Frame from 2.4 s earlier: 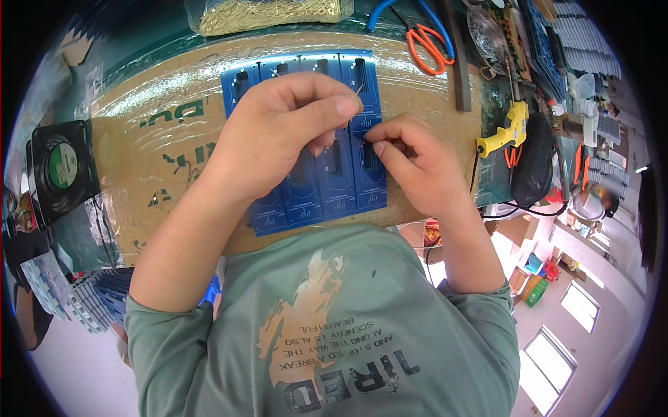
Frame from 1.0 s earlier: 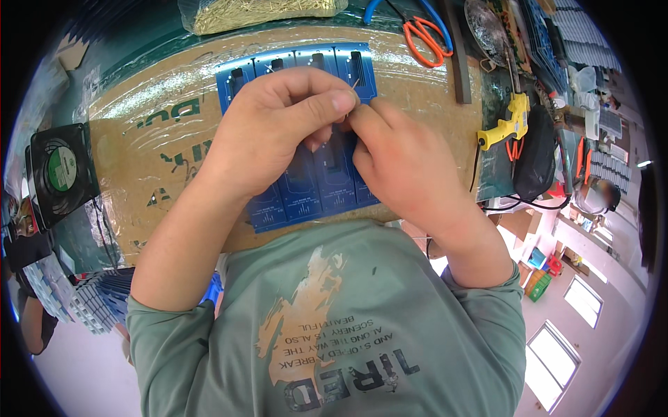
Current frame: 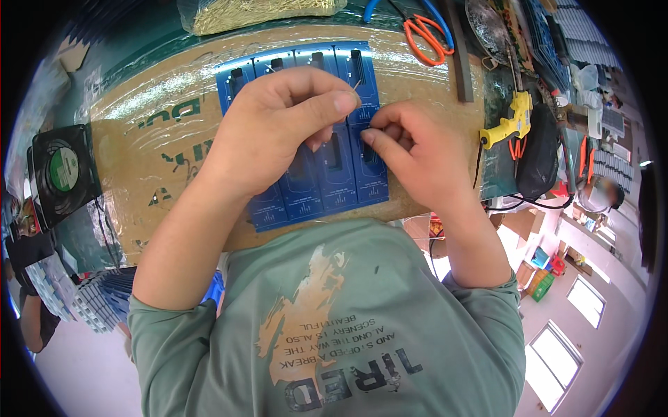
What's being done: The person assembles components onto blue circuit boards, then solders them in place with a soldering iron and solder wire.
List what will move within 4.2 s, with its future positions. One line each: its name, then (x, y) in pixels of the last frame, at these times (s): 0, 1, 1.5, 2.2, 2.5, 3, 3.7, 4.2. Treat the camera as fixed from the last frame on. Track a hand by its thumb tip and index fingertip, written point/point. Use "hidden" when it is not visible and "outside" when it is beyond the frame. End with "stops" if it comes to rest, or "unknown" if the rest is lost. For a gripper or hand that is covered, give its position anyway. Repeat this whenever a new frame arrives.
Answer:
small bunch of brass pins: (357, 88) (363, 108) (361, 108) (362, 106) (364, 108) (335, 69) hidden hidden
left hand: (348, 99)/(349, 104) (356, 111)/(354, 113) (354, 110)/(355, 113) (355, 110)/(354, 113) (356, 110)/(355, 113) (329, 70)/(335, 76) outside (349, 264)/(343, 256)
right hand: (370, 139)/(376, 127) (384, 131)/(382, 125) (382, 143)/(367, 128) (371, 136)/(363, 122) (371, 139)/(365, 126) (365, 142)/(372, 139) (386, 103)/(389, 85) (365, 211)/(346, 200)

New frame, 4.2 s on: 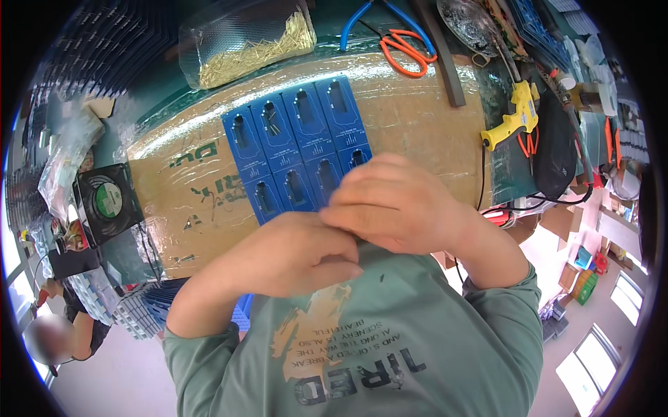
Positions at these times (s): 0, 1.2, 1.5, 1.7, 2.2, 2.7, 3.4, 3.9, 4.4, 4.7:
grey-handled soldering iron: (577, 130) (577, 128) (581, 152) (565, 146) (558, 135) (564, 138) (417, 99) (426, 88) (539, 77) (516, 71)
thin solder wire: hidden (257, 142) (243, 129) (249, 128) (261, 116) (275, 104) (322, 93) (322, 87) (316, 95) (316, 93)
left hand: (348, 275)/(344, 268) (232, 149)/(230, 140) (221, 141)/(218, 134) (230, 137)/(225, 129) unknown
right hand: (356, 227)/(335, 219) (569, 119)/(566, 113) (579, 154)/(575, 147) (556, 141)/(559, 141) (547, 130)/(551, 127) (557, 142)/(562, 130) (400, 107)/(413, 96) (421, 100)/(434, 88) (522, 57)/(526, 58) (503, 61)/(506, 63)

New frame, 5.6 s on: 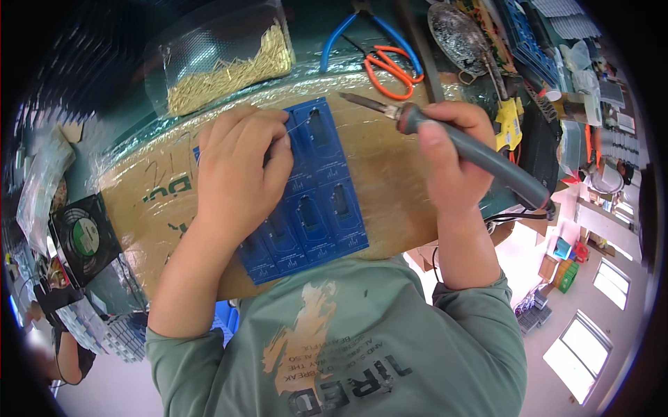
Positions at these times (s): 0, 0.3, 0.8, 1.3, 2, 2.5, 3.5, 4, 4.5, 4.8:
grey-handled soldering iron: (438, 132) (415, 133) (413, 135) (498, 100) (506, 106) (440, 116) (404, 137) (409, 143) (400, 148) (401, 148)
right hand: (420, 126)/(432, 108) (388, 131)/(404, 112) (388, 133)/(404, 116) (484, 89)/(497, 84) (502, 91)/(498, 90) (436, 103)/(431, 102) (381, 136)/(395, 120) (387, 144)/(401, 127) (375, 148)/(390, 131) (376, 149)/(391, 132)

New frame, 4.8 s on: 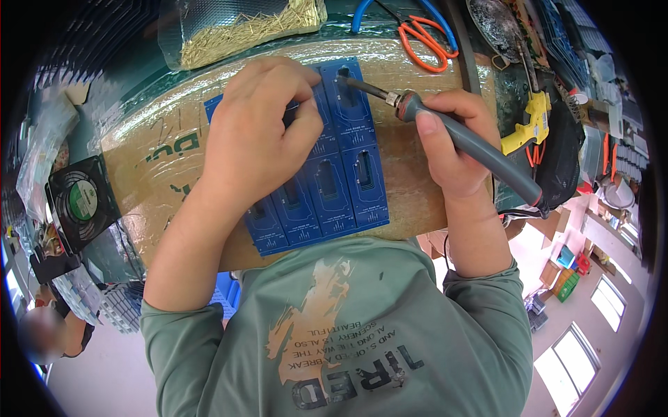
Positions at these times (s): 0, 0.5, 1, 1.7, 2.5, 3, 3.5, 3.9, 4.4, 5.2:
grey-handled soldering iron: (436, 119) (433, 123) (436, 151) (426, 152) (446, 138) (398, 124) (392, 124) (388, 126) (385, 135) (383, 139)
thin solder wire: (330, 80) (331, 81) (333, 90) (330, 93) (298, 72) (286, 74) (295, 80) (292, 84) (291, 86) (290, 93)
left hand: (304, 103)/(303, 95) (305, 102)/(305, 96) (309, 112)/(305, 104) (309, 113)/(311, 99) (283, 94)/(277, 83) (270, 96)/(265, 90) (279, 92)/(275, 84) (279, 92)/(274, 89) (274, 100)/(270, 92) (276, 102)/(272, 94)
right hand: (410, 117)/(427, 102) (407, 120)/(425, 102) (411, 152)/(426, 136) (403, 152)/(424, 137) (429, 141)/(451, 124) (372, 122)/(387, 100) (369, 125)/(383, 105) (366, 127)/(382, 108) (363, 136)/(377, 117) (361, 141)/(376, 123)

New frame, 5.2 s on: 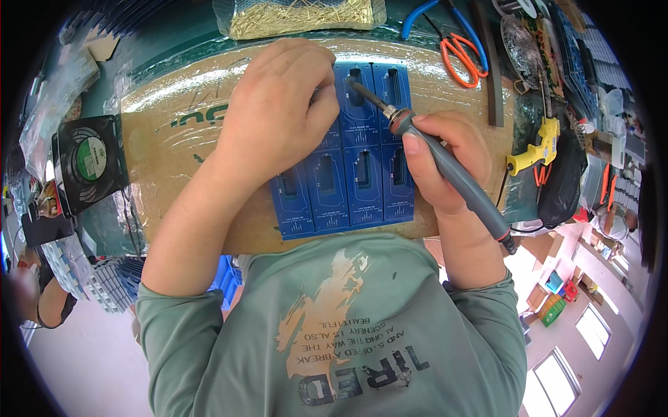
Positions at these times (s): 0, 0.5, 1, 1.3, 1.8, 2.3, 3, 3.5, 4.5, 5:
grey-handled soldering iron: (423, 139) (424, 156) (420, 160) (420, 161) (417, 124) (403, 120) (419, 118) (416, 116) (403, 121) (400, 123)
thin solder wire: (342, 81) (343, 94) (343, 93) (343, 93) (293, 68) (302, 66) hidden hidden (301, 68) (304, 73)
left hand: (326, 87)/(324, 78) (325, 99)/(321, 90) (329, 99)/(324, 94) (329, 97)/(327, 89) (276, 75)/(274, 68) (290, 74)/(287, 64) unknown
right hand: (402, 138)/(420, 123) (405, 146)/(421, 136) (401, 153)/(419, 144) (402, 152)/(419, 145) (387, 127)/(406, 106) (376, 123)/(396, 98) (392, 120)/(411, 97) (392, 117)/(411, 94) (375, 127)/(396, 104) (372, 129)/(392, 105)

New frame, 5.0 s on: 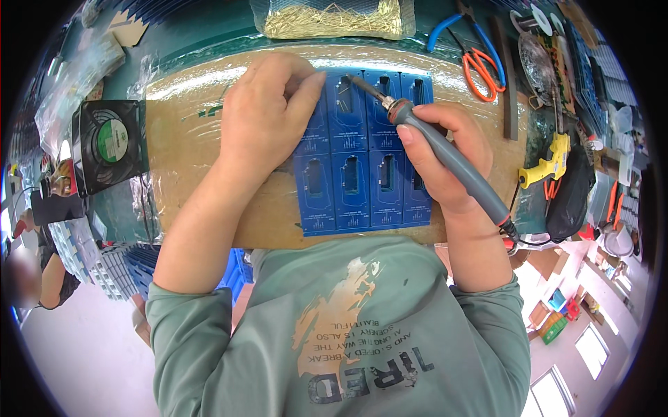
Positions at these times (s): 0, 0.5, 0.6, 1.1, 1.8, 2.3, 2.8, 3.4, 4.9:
grey-handled soldering iron: (424, 130) (419, 134) (418, 135) (419, 135) (419, 140) (419, 150) (407, 166) (423, 125) (382, 128)
thin solder wire: (335, 76) (328, 80) (329, 81) (329, 82) (330, 88) (332, 101) (336, 105) (281, 70) (295, 87)
left hand: (318, 79)/(304, 78) (312, 85)/(299, 83) (313, 86)/(301, 85) (313, 89)/(301, 85) (314, 92)/(301, 90) (317, 104)/(302, 100) (321, 106)/(308, 103) (271, 84)/(269, 83) (281, 97)/(276, 90)
right hand: (397, 134)/(417, 112) (396, 138)/(415, 118) (396, 138)/(414, 119) (397, 139)/(417, 121) (397, 141)/(416, 127) (399, 149)/(417, 137) (384, 165)/(404, 151) (394, 134)/(411, 111) (360, 137)/(377, 116)

